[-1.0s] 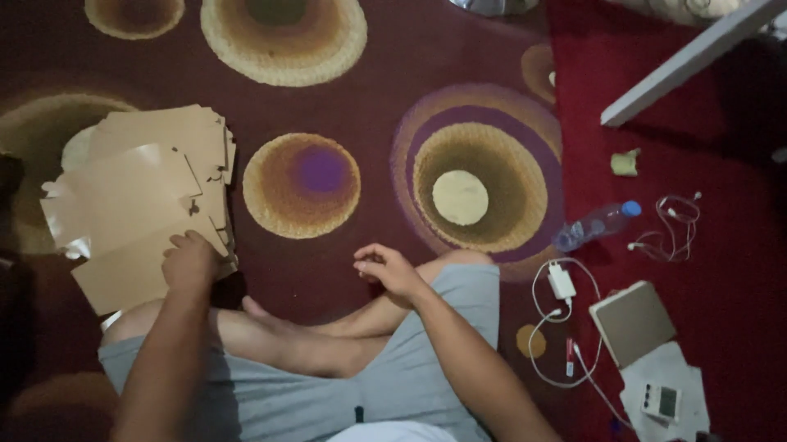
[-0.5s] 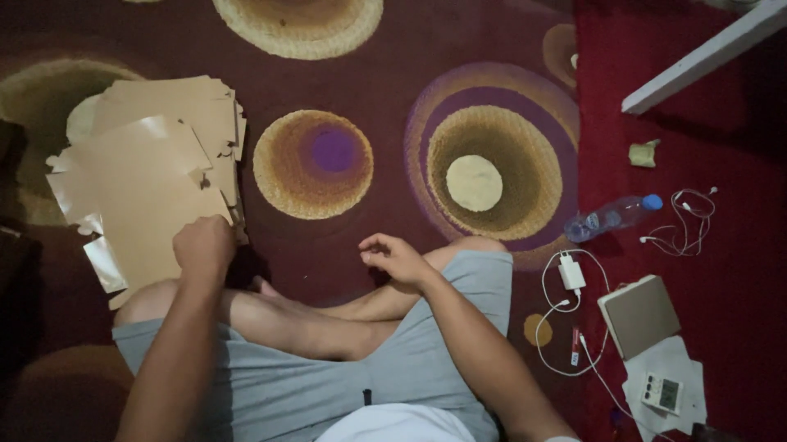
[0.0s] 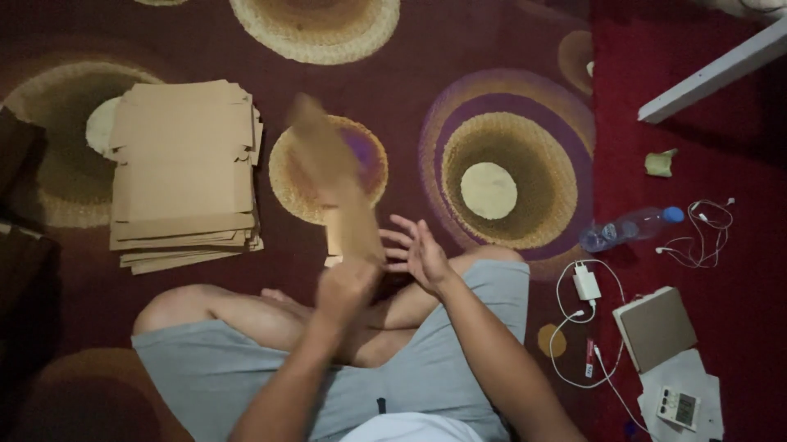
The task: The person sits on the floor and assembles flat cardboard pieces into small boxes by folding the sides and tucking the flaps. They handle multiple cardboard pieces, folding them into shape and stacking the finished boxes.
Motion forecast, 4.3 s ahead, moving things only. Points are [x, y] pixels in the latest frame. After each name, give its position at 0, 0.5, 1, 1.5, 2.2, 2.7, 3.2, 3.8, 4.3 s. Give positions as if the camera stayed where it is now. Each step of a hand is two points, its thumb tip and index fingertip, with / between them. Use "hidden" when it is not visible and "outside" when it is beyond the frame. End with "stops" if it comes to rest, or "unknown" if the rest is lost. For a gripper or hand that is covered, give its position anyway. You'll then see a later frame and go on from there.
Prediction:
flat brown cardboard box blank: [336, 184] [377, 207] [378, 212] [393, 196] [391, 193] [384, 200] [376, 216] [326, 177] [333, 179]
left hand: [375, 268]/[372, 270] [410, 288]/[404, 266] [395, 275]/[399, 265] [331, 229]/[310, 215] [338, 230]/[330, 218] [343, 239]/[338, 232] [384, 255]/[377, 240] [362, 242]/[357, 245] [361, 243]/[348, 226]
right hand: [419, 220]/[391, 220] [406, 230]/[401, 222] [400, 236]/[400, 227] [429, 222]/[428, 221] [431, 221]/[429, 219] [431, 220]/[425, 217] [407, 235]/[401, 225] [387, 282]/[375, 257] [378, 279]/[374, 260]

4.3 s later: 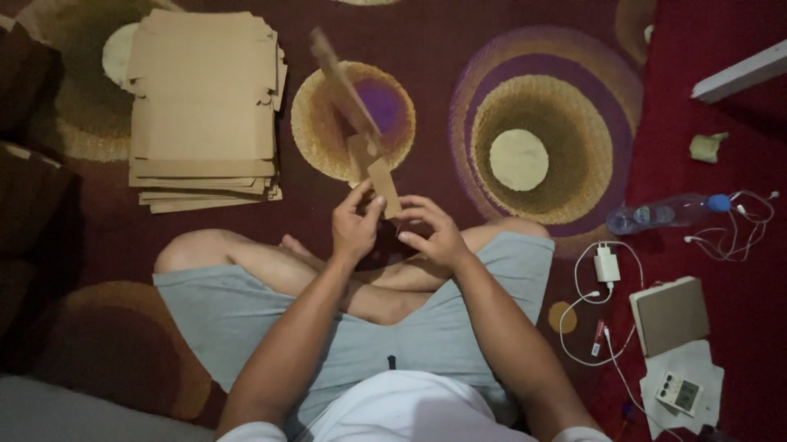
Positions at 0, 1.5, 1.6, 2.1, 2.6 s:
flat brown cardboard box blank: [360, 128] [386, 134] [367, 133] [333, 160] [344, 141]
left hand: [384, 199]/[372, 180] [402, 220]/[398, 212] [399, 219]/[398, 210] [398, 219]/[399, 222] [401, 223]/[399, 210]
right hand: [399, 237]/[396, 217] [408, 220]/[408, 219] stops

